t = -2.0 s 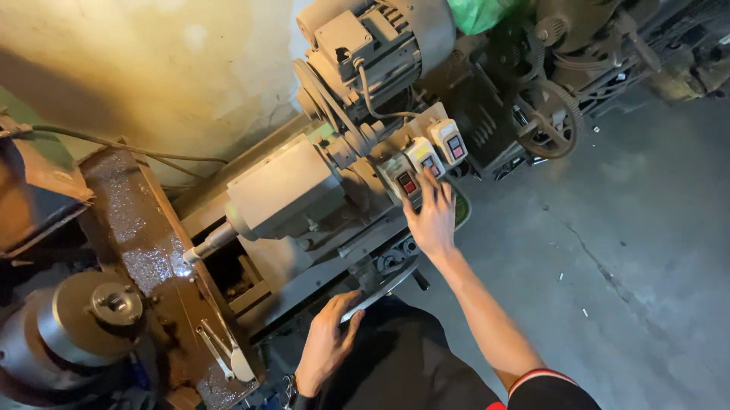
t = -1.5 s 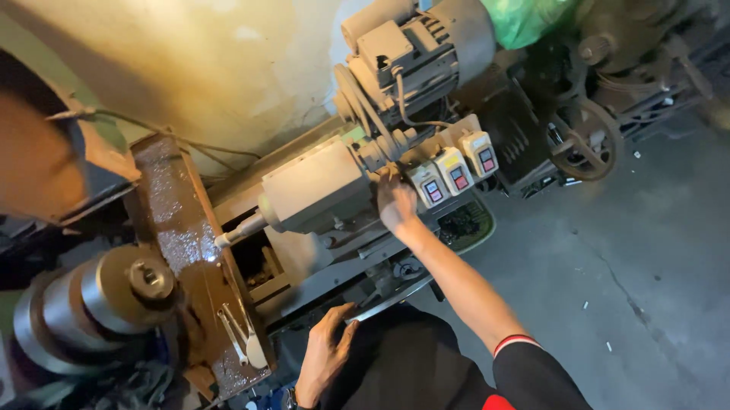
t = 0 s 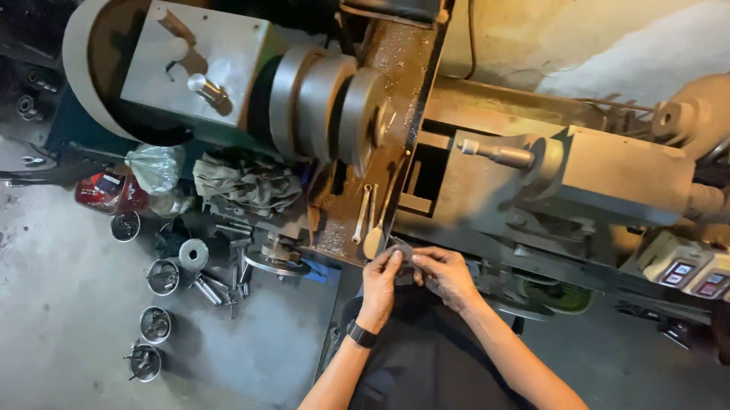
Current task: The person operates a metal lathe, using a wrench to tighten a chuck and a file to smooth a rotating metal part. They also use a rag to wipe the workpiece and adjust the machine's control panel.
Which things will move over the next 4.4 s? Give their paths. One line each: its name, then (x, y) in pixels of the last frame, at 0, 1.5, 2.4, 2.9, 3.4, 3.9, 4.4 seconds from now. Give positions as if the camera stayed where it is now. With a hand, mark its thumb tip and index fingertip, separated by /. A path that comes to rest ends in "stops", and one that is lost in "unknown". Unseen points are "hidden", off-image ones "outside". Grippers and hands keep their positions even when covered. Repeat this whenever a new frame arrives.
strip of emery cloth: (404, 252) (409, 180) (396, 143) (394, 142) (400, 144) stops
left hand: (399, 253)/(408, 249) (286, 175)/(284, 166) (237, 94)/(190, 68) (243, 93)/(196, 67) (258, 74)/(217, 50) (256, 77)/(214, 56) (260, 71)/(222, 53)
right hand: (417, 257)/(410, 254) (419, 191)/(407, 188) (398, 166)/(394, 145) (404, 167)/(393, 134) (412, 158)/(385, 134) (408, 153)/(386, 135) (406, 155)/(386, 135)

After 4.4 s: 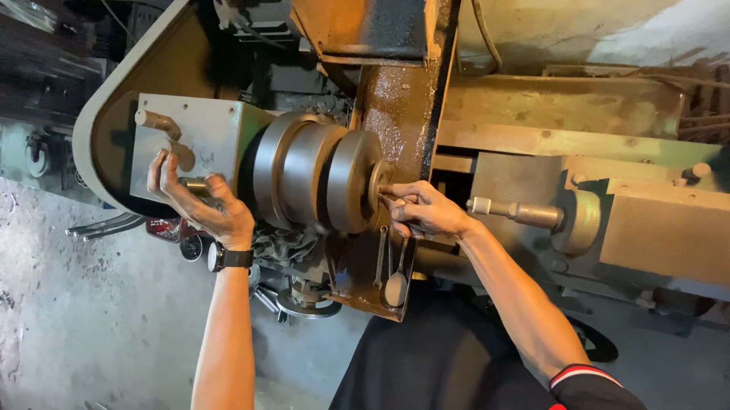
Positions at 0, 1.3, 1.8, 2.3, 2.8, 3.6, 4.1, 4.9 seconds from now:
left hand: (211, 173)/(173, 155) (213, 170)/(177, 155) (215, 169)/(165, 157) (221, 170)/(160, 160) (219, 168)/(159, 161) (221, 168)/(161, 163) stops
right hand: (394, 214)/(373, 187) (391, 210)/(375, 200) (394, 214)/(376, 199) (398, 213)/(378, 193) (397, 212)/(378, 195) (398, 211)/(391, 200) (396, 211)/(378, 195) (394, 213)/(377, 199)

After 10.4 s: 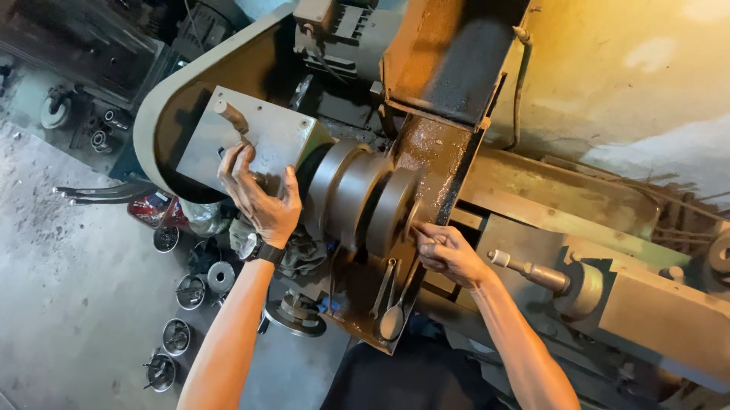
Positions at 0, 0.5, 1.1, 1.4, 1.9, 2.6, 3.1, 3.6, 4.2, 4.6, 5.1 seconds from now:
strip of emery cloth: (419, 232) (420, 233) (454, 320) (420, 337) (414, 342) (426, 341) (444, 270) (427, 239) (418, 230) (413, 229) (416, 235)
left hand: (287, 169)/(250, 150) (280, 171)/(238, 153) (342, 324)/(334, 315) (393, 339)/(402, 327) (396, 342)/(401, 335) (400, 372)/(409, 367) (312, 285)/(314, 277) (257, 186)/(222, 166) (267, 178)/(224, 151) (275, 177)/(233, 147) (277, 173)/(237, 146)
right hand: (423, 250)/(406, 225) (422, 248)/(414, 236) (470, 330)/(454, 313) (448, 354)/(423, 339) (452, 333)/(432, 333) (440, 334)/(431, 331) (447, 290)/(442, 284) (442, 251)/(430, 245) (422, 237)/(420, 224) (415, 248)/(417, 234) (422, 247)/(407, 224)

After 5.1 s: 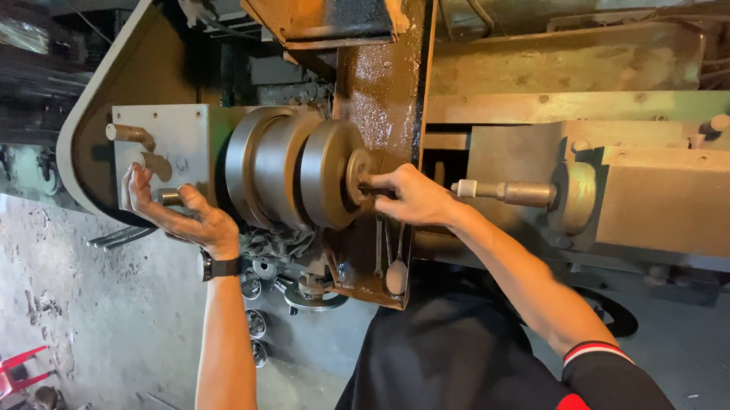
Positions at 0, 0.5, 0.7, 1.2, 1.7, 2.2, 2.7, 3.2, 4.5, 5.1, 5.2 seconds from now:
left hand: (183, 186)/(135, 173) (191, 184)/(146, 170) (191, 182)/(148, 168) (192, 182)/(150, 168) (194, 180)/(153, 164) (199, 177)/(150, 167) stops
right hand: (381, 201)/(360, 181) (382, 202)/(355, 187) (378, 202)/(358, 194) (374, 202)/(356, 195) (374, 202)/(357, 195) (381, 206)/(374, 200) (385, 203)/(380, 202) (381, 200)/(388, 200) (380, 203)/(373, 201) (375, 205)/(375, 207) (377, 206)/(384, 210)

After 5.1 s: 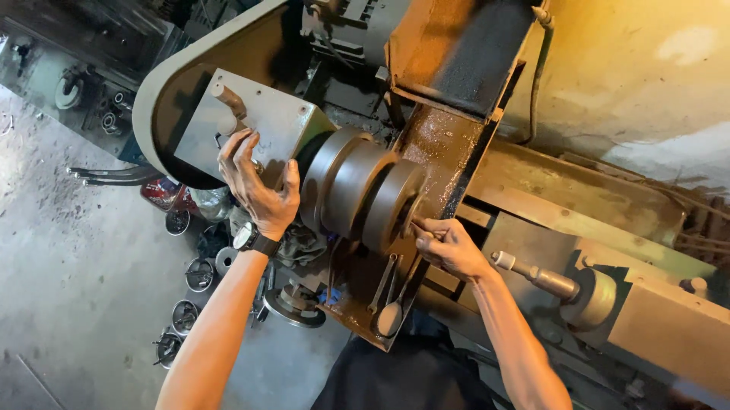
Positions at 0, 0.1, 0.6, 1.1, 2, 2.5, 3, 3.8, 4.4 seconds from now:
strip of emery cloth: (417, 228) (420, 228) (419, 230) (541, 318) (704, 400) outside (516, 371) hidden hidden
dirty olive-grey rag: (292, 243) (292, 243) (292, 243) (292, 243) (292, 243) (292, 243) (292, 243) (152, 356) outside
left hand: (292, 159)/(256, 136) (291, 159)/(256, 136) (286, 161)/(252, 139) (397, 338)/(399, 302) (515, 385)/(537, 348) (517, 397)/(531, 364) (380, 327)/(381, 308) (127, 310)/(132, 285) (121, 322)/(160, 291)
right hand: (418, 240)/(415, 241) (419, 241)/(421, 247) (418, 246)/(424, 244) (554, 351)/(550, 346) outside outside (534, 394)/(525, 384) (402, 343)/(395, 337) (250, 406)/(237, 393)

